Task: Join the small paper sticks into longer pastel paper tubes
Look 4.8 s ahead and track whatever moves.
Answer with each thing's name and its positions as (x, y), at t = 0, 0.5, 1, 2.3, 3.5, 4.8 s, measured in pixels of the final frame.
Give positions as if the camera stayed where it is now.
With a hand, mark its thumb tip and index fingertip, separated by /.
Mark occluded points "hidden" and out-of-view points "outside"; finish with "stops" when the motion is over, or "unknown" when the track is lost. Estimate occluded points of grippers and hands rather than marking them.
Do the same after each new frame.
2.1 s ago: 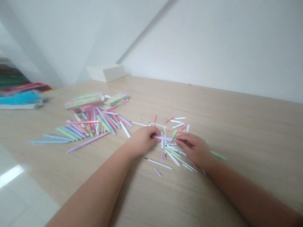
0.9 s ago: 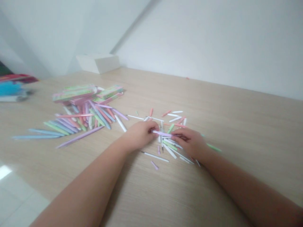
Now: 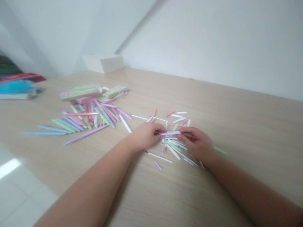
purple pen barrel: (171, 133) (173, 130) (177, 131) (184, 138) (183, 131) (180, 136)
short purple pen piece: (125, 113) (125, 113) (125, 113) (120, 109) (143, 110) (162, 107)
left hand: (162, 136)/(166, 135) (164, 137)/(169, 137) (168, 141)/(171, 137) (135, 118)/(132, 118) (141, 120)/(139, 118) (179, 134)/(180, 129)
right hand: (178, 136)/(178, 132) (181, 134)/(179, 125) (181, 131)/(185, 126) (187, 140)/(185, 134) (182, 134)/(180, 127) (183, 131)/(181, 129)

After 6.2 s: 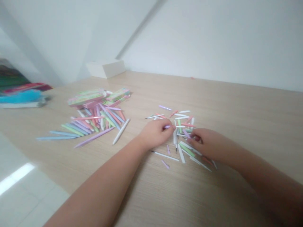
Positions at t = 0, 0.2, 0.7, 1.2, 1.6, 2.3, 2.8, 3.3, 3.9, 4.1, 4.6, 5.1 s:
purple pen barrel: (187, 134) (190, 136) (189, 128) (189, 130) (188, 130) (186, 130) (194, 128) (196, 127) (192, 125) (191, 126) stops
purple pen section with white refill: (168, 127) (168, 127) (166, 126) (168, 128) (173, 128) (171, 128) (163, 124) (159, 123) (159, 119) (162, 113) (162, 127) (161, 130)
left hand: (174, 127)/(169, 133) (174, 128)/(169, 133) (170, 126)/(166, 131) (172, 128)/(168, 133) (173, 130)/(175, 131) (174, 131)/(174, 132) (166, 125)/(166, 128) (163, 123)/(162, 125) (166, 119)/(164, 123) (164, 113)/(165, 119) (166, 118)/(168, 124) (161, 131)/(160, 132)
right hand: (189, 139)/(193, 142) (188, 139)/(189, 142) (191, 130)/(185, 127) (188, 133)/(183, 129) (189, 134)/(182, 128) (187, 134)/(182, 129) (188, 130)/(187, 126) (192, 128)/(192, 127) (189, 130)/(186, 126) (188, 132)/(187, 131) stops

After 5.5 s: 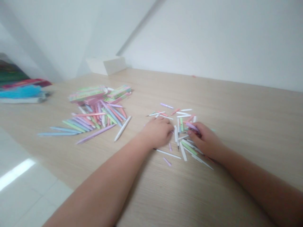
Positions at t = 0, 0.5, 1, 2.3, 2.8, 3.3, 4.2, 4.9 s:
purple pen barrel: (193, 127) (190, 120) (176, 117) (173, 112) (201, 137) (203, 138) (202, 141) (208, 142)
purple pen section with white refill: (155, 128) (146, 127) stops
left hand: (171, 133)/(172, 131) (174, 130)/(171, 131) (169, 128)/(169, 129) (167, 125)/(167, 127) (180, 134)/(181, 136) (179, 135)/(179, 138) (181, 136)/(180, 137) (186, 139)/(186, 141)
right hand: (188, 131)/(187, 129) (185, 124)/(183, 125) (176, 121)/(177, 122) (174, 118)/(175, 120) (195, 140)/(195, 143) (202, 143)/(198, 143) (201, 150)/(205, 152) (201, 142)/(199, 140)

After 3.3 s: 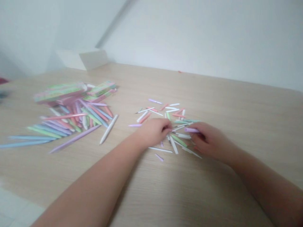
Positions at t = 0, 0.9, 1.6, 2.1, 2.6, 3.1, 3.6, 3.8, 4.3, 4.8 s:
left hand: (169, 130)/(170, 132) (171, 130)/(171, 132) (176, 133)/(176, 135) (176, 134)/(175, 135) (176, 133)/(176, 134) (176, 134)/(175, 135) (176, 134)/(175, 135) (177, 134)/(177, 135) (182, 135)/(184, 132) (180, 130)/(182, 128)
right hand: (191, 135)/(187, 135) (190, 142)/(194, 143) (190, 134)/(188, 133) (184, 134)/(184, 136) (184, 135)/(184, 137) (184, 136)/(183, 136) (184, 137)/(183, 136) (184, 138)/(181, 136) (186, 135)/(182, 132) (186, 134)/(182, 135)

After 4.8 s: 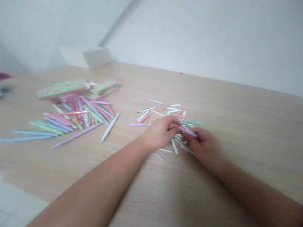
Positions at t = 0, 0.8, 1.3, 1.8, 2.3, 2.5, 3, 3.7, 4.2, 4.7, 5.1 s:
purple pen barrel: (189, 132) (197, 128) (197, 128) (189, 130) (190, 132) (188, 133) (190, 126) (187, 128) (182, 128) (180, 130) (178, 131)
purple pen section with white refill: (138, 125) (138, 125) (138, 125) (138, 125) (138, 125) (138, 125) (140, 124) (144, 122) (157, 117) (159, 119) (161, 121)
left hand: (180, 130)/(182, 129) (185, 130)/(185, 133) (183, 123)/(183, 121) (185, 121)/(182, 118) (187, 130)/(191, 126) (186, 130)/(189, 126) (156, 126)/(156, 123) (142, 124)/(141, 123) (156, 116)/(158, 117) (160, 119)/(162, 120) (162, 120)/(163, 121)
right hand: (186, 135)/(182, 135) (187, 130)/(185, 135) (186, 132)/(180, 136) (181, 134)/(184, 144) (180, 134)/(180, 142) (179, 137)/(179, 142) (185, 132)/(185, 128) (184, 134)/(183, 129) (185, 133)/(178, 130) (182, 135)/(175, 131) (181, 136)/(174, 131)

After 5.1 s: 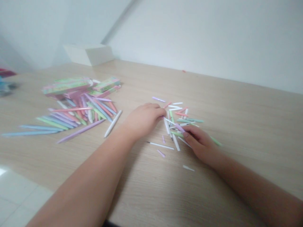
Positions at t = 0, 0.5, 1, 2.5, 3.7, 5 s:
purple pen barrel: (180, 129) (181, 127) (181, 126) (182, 125) (198, 134) hidden
purple pen section with white refill: (164, 117) (164, 114) (169, 109) (173, 112) (154, 108) (166, 124)
left hand: (164, 117)/(165, 118) (171, 118)/(169, 113) (175, 112)/(169, 104) (181, 117)/(175, 112) (157, 109)/(155, 106) (169, 127)/(171, 128)
right hand: (183, 133)/(176, 128) (183, 133)/(178, 129) (182, 133)/(178, 131) (186, 132)/(179, 130) (189, 132)/(191, 138) (186, 136)/(179, 131)

